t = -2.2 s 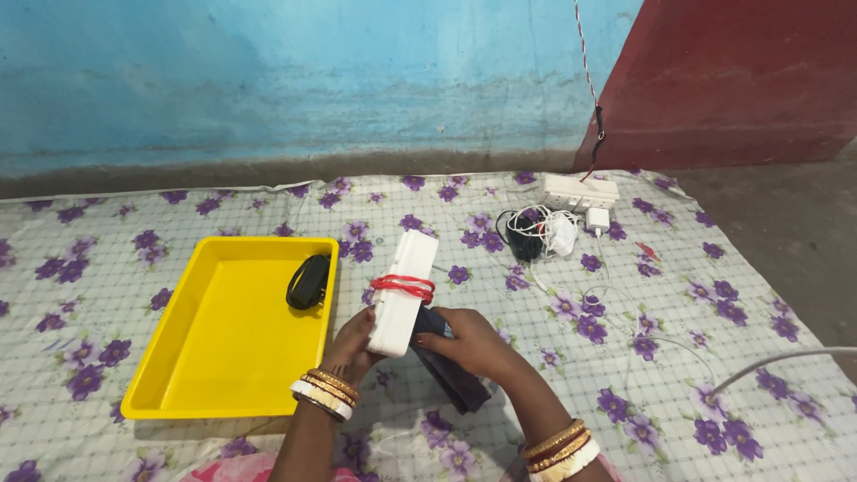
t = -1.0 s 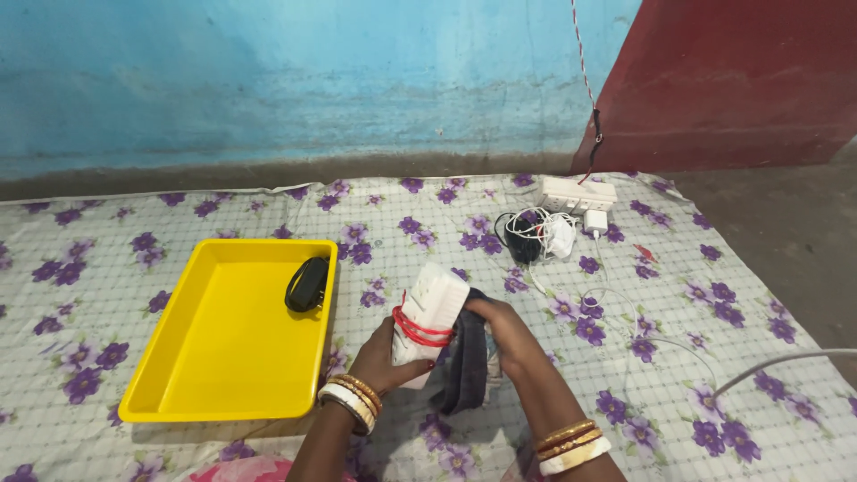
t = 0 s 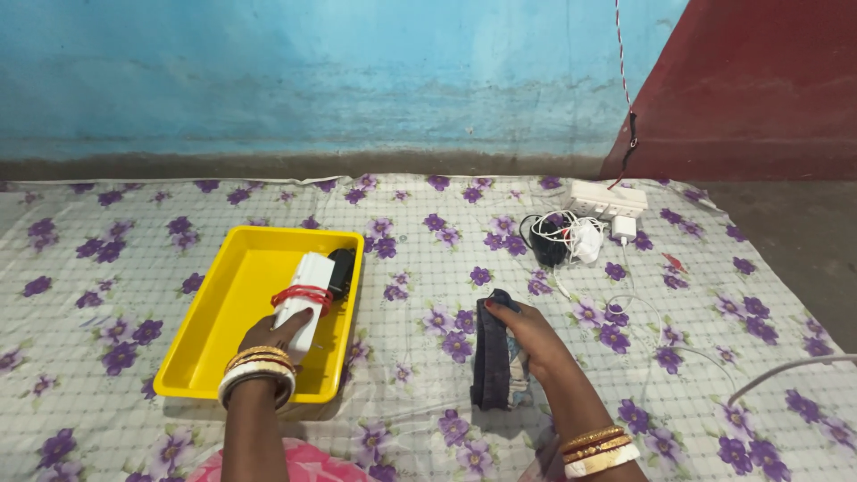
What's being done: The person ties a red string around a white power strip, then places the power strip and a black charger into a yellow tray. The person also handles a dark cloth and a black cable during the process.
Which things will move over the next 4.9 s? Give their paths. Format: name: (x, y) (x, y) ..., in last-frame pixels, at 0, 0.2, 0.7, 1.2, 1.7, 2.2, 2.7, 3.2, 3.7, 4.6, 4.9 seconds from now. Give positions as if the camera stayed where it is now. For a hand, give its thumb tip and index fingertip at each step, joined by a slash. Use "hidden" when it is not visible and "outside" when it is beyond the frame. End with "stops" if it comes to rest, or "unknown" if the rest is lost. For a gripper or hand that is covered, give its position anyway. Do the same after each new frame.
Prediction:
white power strip with red string: (304, 300) (299, 313) (312, 330) (306, 325) (324, 332) (317, 338) stops
dark patterned cloth: (498, 353) (497, 354) (496, 352) (494, 352) (483, 355) (464, 348) (459, 355) stops
black power adapter with loose cable: (546, 242) (546, 242) (546, 242) (546, 242) (546, 242) (546, 242) (530, 266) (529, 288) (483, 284) (473, 296) (504, 323)
left hand: (309, 314)/(289, 323) (303, 323)/(281, 329) (306, 337)/(287, 348) (303, 339)/(281, 345) (333, 339)/(305, 340) (416, 335)/(396, 300) (412, 372)/(407, 343) (424, 363)/(418, 338) (430, 314)/(417, 286) (397, 288)/(417, 297) (434, 327)/(434, 321)
right hand: (491, 307)/(484, 310) (490, 307)/(483, 312) (487, 308)/(481, 312) (487, 307)/(481, 311) (477, 310)/(473, 314) (459, 328)/(485, 295) (500, 301)/(514, 278) (491, 322)/(503, 312) (404, 308)/(379, 280) (500, 302)/(493, 300) (524, 255)/(508, 270)

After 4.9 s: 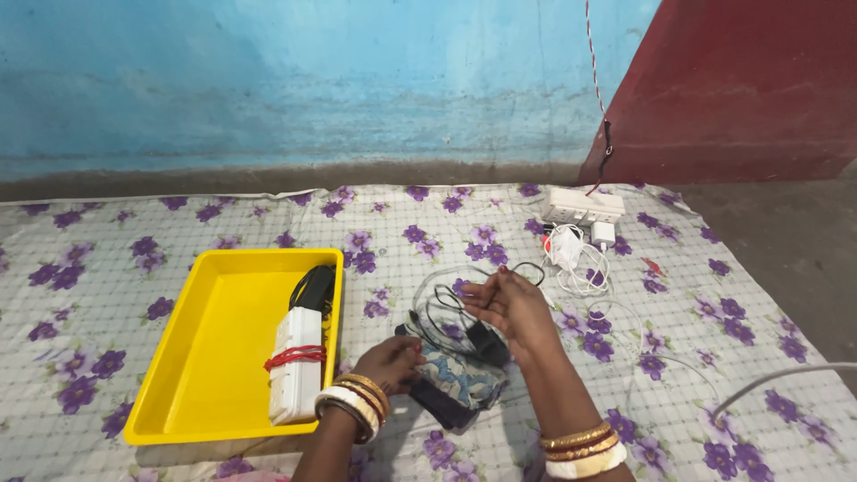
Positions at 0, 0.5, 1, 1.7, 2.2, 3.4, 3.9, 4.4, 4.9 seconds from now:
black power adapter with loose cable: (487, 344) (410, 356) (366, 299) (361, 340) (362, 346) (358, 358) stops
left hand: (417, 348)/(417, 341) (449, 368)/(428, 334) (354, 309)/(354, 295) (357, 334)/(364, 348) (380, 347)/(347, 364) (263, 323)/(285, 349) (437, 356)/(442, 357) (464, 400)/(463, 376) (422, 338)/(432, 325)
right hand: (504, 272)/(489, 288) (438, 269)/(401, 290) (477, 272)/(482, 247) (470, 296)/(464, 291) (540, 242)/(517, 237) (565, 283)/(559, 280) (422, 327)/(406, 331) (491, 301)/(482, 298) (439, 323)/(443, 289)

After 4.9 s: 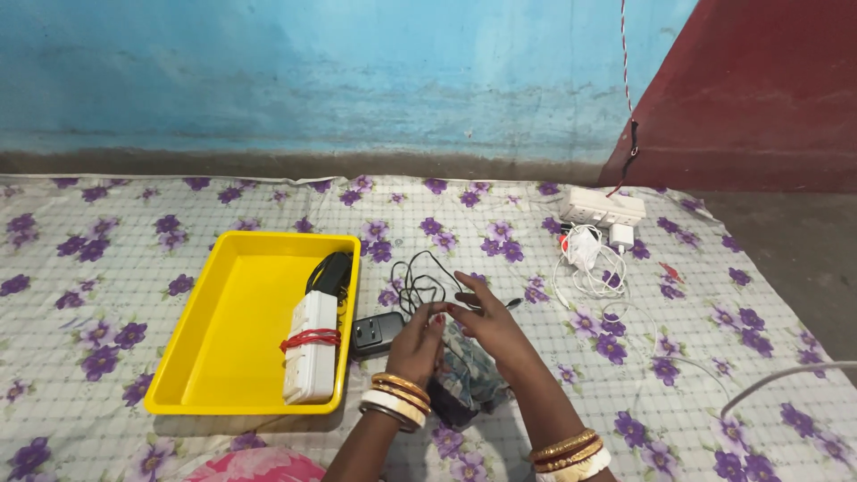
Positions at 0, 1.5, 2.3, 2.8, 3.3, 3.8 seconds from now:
left hand: (437, 323)/(447, 311) (437, 328)/(448, 331) (304, 309)/(305, 296) (451, 358)/(458, 356) (360, 311)/(372, 316) (427, 331)/(418, 292)
right hand: (455, 309)/(459, 276) (465, 297)/(452, 300) (607, 314)/(593, 307) (470, 300)/(453, 300) (549, 293)/(542, 296) (473, 309)/(466, 314)

